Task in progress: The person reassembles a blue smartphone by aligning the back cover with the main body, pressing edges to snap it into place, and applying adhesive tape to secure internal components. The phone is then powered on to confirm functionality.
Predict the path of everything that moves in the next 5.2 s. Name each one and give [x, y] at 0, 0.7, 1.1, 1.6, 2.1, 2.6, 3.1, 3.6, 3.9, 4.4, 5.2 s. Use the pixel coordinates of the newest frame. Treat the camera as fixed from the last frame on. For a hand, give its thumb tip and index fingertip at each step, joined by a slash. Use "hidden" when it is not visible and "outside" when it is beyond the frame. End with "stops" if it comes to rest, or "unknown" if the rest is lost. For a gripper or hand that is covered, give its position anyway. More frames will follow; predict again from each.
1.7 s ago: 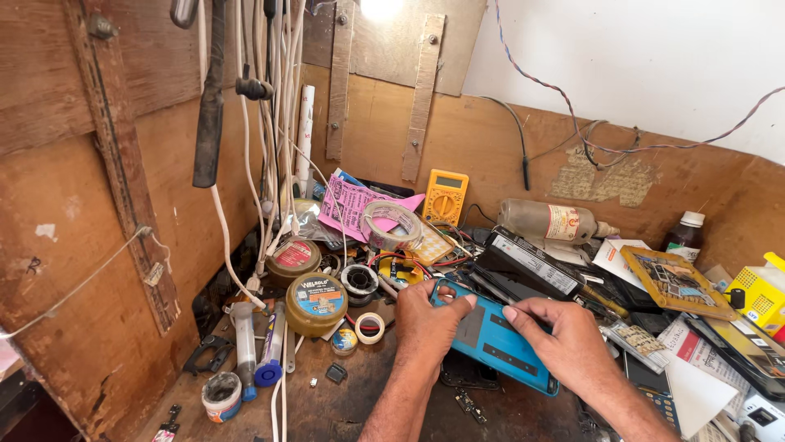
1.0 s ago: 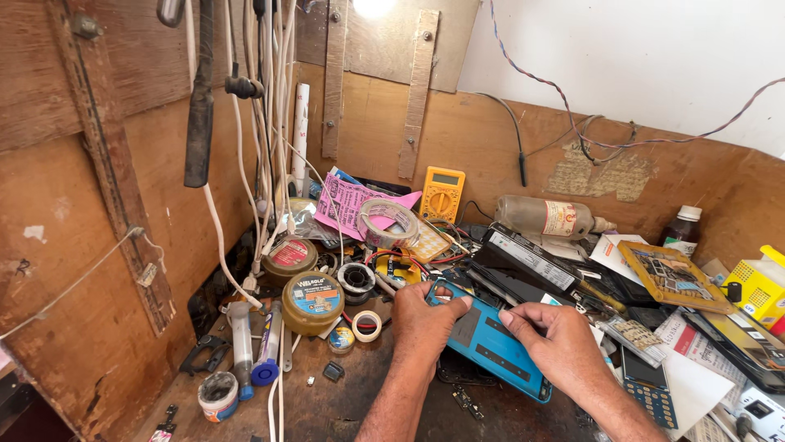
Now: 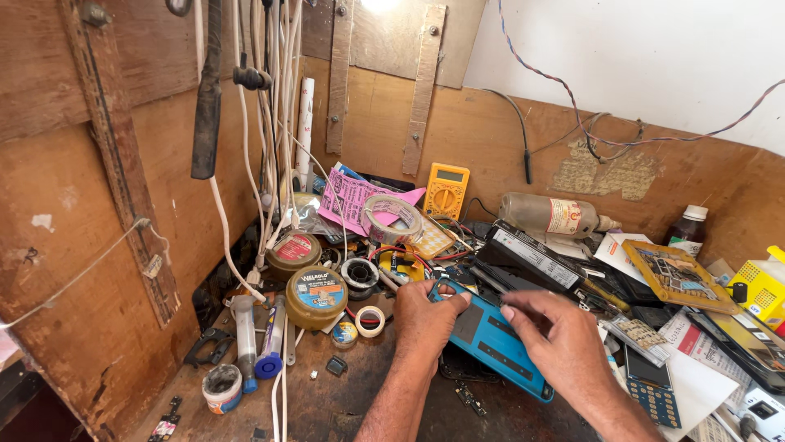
blue smartphone back cover: [491, 339] [494, 343] [493, 345] [492, 342] [492, 343] [488, 337] [474, 313] [478, 320] [480, 322] [460, 320] [469, 326]
small white tape roll: [370, 322] [370, 322] [370, 322] [370, 322] [370, 322] [370, 322] [370, 322] [370, 322] [370, 322] [398, 307] [443, 284]
left hand: [468, 298]/[454, 299] [471, 302]/[462, 302] [471, 303]/[462, 303] [471, 302]/[462, 300] [470, 303]/[460, 303] [465, 297]/[454, 299] [450, 285]/[435, 280] [446, 273]/[418, 249] [444, 274]/[425, 252] [377, 303]/[383, 289] [433, 278]/[435, 267]
right hand: [509, 314]/[509, 300] [495, 310]/[478, 292] [491, 310]/[479, 293] [488, 306]/[482, 292] [489, 310]/[485, 300] [496, 306]/[494, 294] [490, 363]/[504, 289] [479, 357]/[510, 290] [479, 357]/[512, 292] [461, 330]/[477, 302] [469, 329]/[481, 309]

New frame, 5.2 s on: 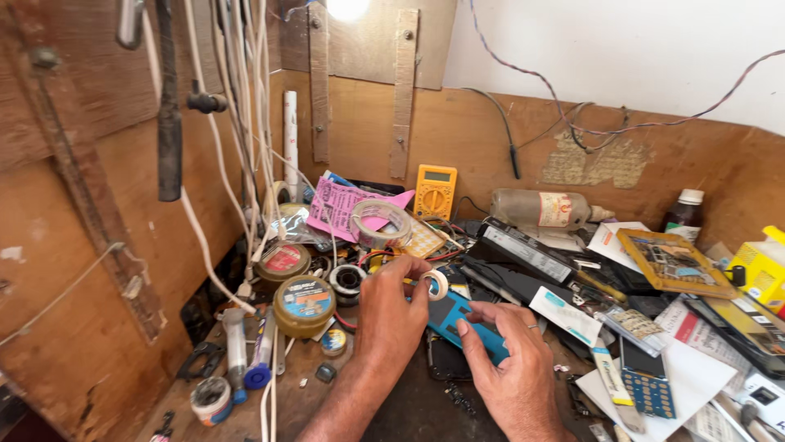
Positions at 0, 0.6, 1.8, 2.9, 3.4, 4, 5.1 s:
small white tape roll: [434, 285] [448, 304] [461, 323] [464, 320] [465, 320] [463, 316] [471, 315]
left hand: [426, 279]/[427, 268] [440, 301]/[439, 272] [452, 314]/[462, 301] [457, 312]/[463, 299] [460, 313]/[463, 277] [455, 310]/[456, 297] [462, 315]/[460, 291]
right hand: [464, 328]/[475, 308] [475, 325]/[484, 308] [474, 336]/[470, 332] [475, 337]/[473, 325] [479, 332]/[474, 328] [477, 334]/[473, 324] [483, 333]/[479, 324]

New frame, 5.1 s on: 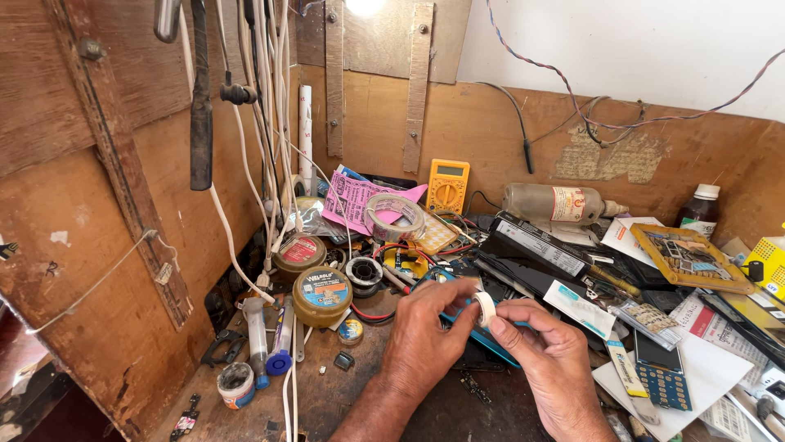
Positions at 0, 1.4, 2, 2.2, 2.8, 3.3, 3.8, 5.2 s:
left hand: [475, 308]/[473, 284] [482, 315]/[478, 301] [480, 323]/[480, 307] [478, 323]/[480, 309] [481, 325]/[481, 309] [481, 324]/[476, 305] [479, 309]/[491, 290] [469, 306]/[482, 291]
right hand: [495, 326]/[491, 317] [506, 313]/[503, 295] [502, 315]/[503, 305] [504, 315]/[503, 305] [501, 317]/[500, 306] [490, 321]/[489, 315] [495, 323]/[491, 320] [485, 325]/[481, 319]

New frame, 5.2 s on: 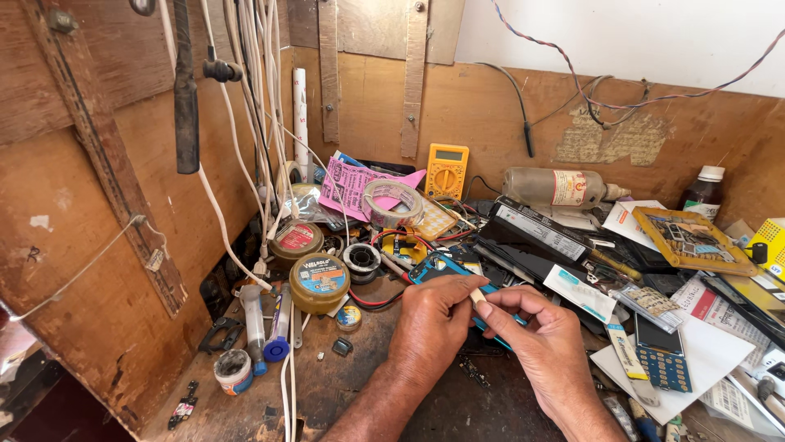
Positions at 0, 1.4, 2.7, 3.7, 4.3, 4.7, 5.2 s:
left hand: [468, 292]/[481, 276] [466, 292]/[476, 273] [485, 306]/[478, 289] [492, 320]/[479, 311] [490, 318]/[474, 311] [486, 328]/[470, 322] [482, 325]/[471, 313]
right hand: [485, 311]/[480, 305] [485, 312]/[479, 302] [498, 298]/[500, 290] [502, 303]/[505, 305] [500, 302]/[496, 287] [496, 306]/[500, 302] [495, 309]/[503, 304]

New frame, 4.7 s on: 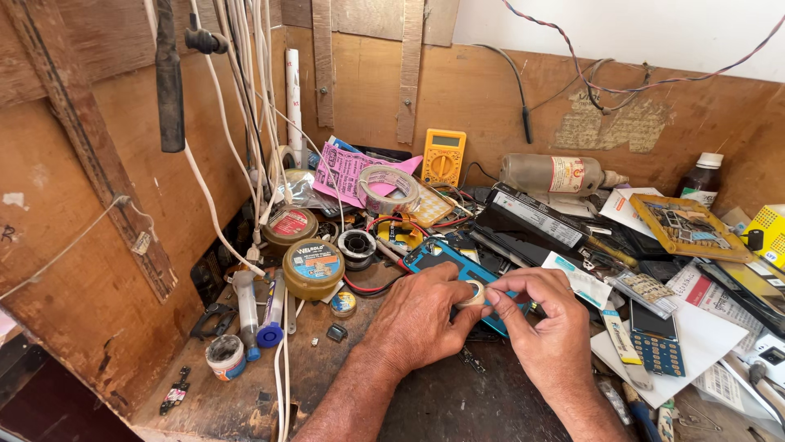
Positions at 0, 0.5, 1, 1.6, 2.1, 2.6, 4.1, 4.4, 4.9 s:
small white tape roll: [470, 293] [469, 289] [471, 286] [472, 271] [433, 244] hidden [358, 244] stops
small piece of adhesive tape: hidden hidden hidden [518, 282] [502, 290] [491, 297] hidden hidden hidden
left hand: [482, 315]/[466, 309] [478, 312]/[467, 301] [475, 307]/[460, 305] [472, 283]/[468, 273] [447, 259]/[427, 254] [374, 263]/[358, 236] [408, 258]/[397, 237] [426, 245]/[386, 226] [442, 253]/[433, 241]
right hand: [492, 294]/[496, 289] [491, 296]/[499, 291] [491, 298]/[500, 292] [520, 283]/[523, 280] [502, 293]/[514, 283] [493, 302]/[507, 285] [472, 315]/[523, 268] [470, 315]/[524, 268] [459, 315]/[522, 257]

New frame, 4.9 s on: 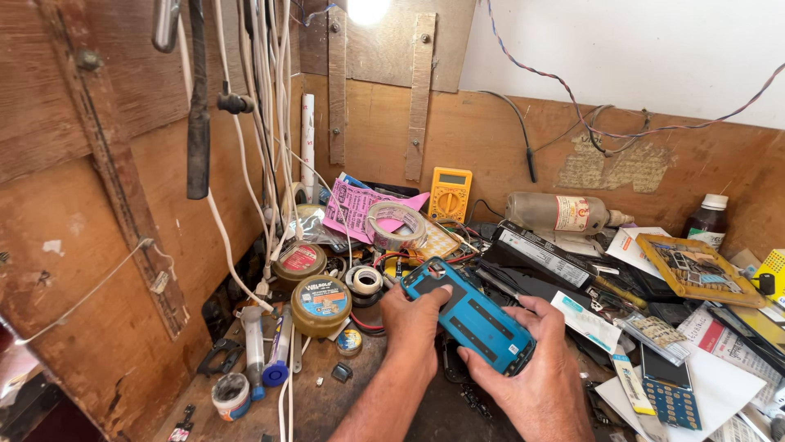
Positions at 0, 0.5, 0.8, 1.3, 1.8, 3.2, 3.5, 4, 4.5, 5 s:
blue smartphone back cover: [467, 316] [463, 321] [461, 321] [462, 319] [460, 319] [465, 333] stops
left hand: [448, 288]/[439, 275] [455, 282]/[441, 279] [454, 282]/[438, 283] [454, 279]/[440, 280] [453, 279]/[440, 278] [467, 286]/[458, 276] [466, 287]/[456, 278] [470, 289]/[459, 279] stops
right hand: [465, 353]/[529, 294] [458, 357]/[522, 297] [458, 358]/[521, 298] [461, 363]/[521, 295] [461, 367]/[518, 298] [494, 279]/[488, 287] [489, 280]/[485, 291] [486, 281]/[480, 291] [489, 284]/[484, 290] [495, 287]/[488, 290]

